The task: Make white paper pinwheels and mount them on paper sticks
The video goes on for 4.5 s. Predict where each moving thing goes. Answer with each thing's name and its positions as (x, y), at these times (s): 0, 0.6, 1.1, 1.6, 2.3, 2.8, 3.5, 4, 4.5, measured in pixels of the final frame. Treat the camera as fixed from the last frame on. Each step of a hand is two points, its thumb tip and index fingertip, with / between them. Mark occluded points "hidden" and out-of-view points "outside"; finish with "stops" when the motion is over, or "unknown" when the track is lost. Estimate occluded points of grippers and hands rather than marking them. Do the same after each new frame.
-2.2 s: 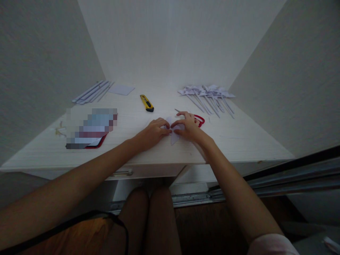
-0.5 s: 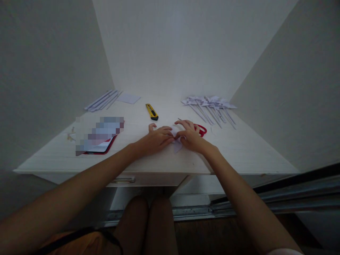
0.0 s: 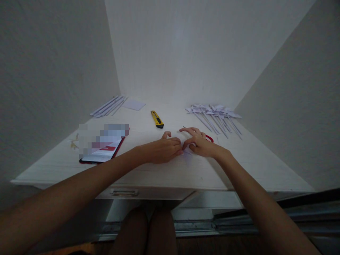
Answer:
yellow utility knife: (157, 119) (157, 119) (173, 112) (194, 110) (199, 108) (233, 112) (207, 136) (204, 138) (204, 139)
left hand: (182, 152)/(179, 154) (183, 156)/(180, 154) (182, 159)/(178, 155) (182, 157)/(179, 155) (180, 156)/(180, 154) (179, 155)/(182, 152) (176, 155)/(181, 152) (175, 158)/(180, 154) (177, 154)/(180, 155)
right hand: (193, 146)/(183, 152) (153, 123)/(160, 122) (173, 117)/(173, 117) (194, 108)/(191, 116) (199, 106)/(197, 106) (228, 104)/(225, 112) (205, 139)/(197, 136) (201, 142)/(195, 137) (201, 146)/(194, 140)

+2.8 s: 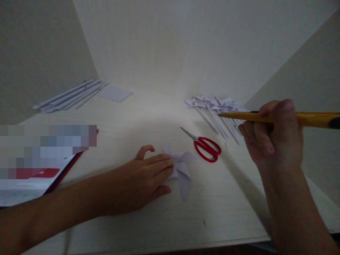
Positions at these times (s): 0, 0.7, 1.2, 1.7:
yellow utility knife: (290, 118) (219, 156) (213, 159) (212, 160)
right hand: (283, 99)/(266, 115) (215, 159)/(201, 151) (208, 163)/(197, 153) (208, 169)/(196, 158)

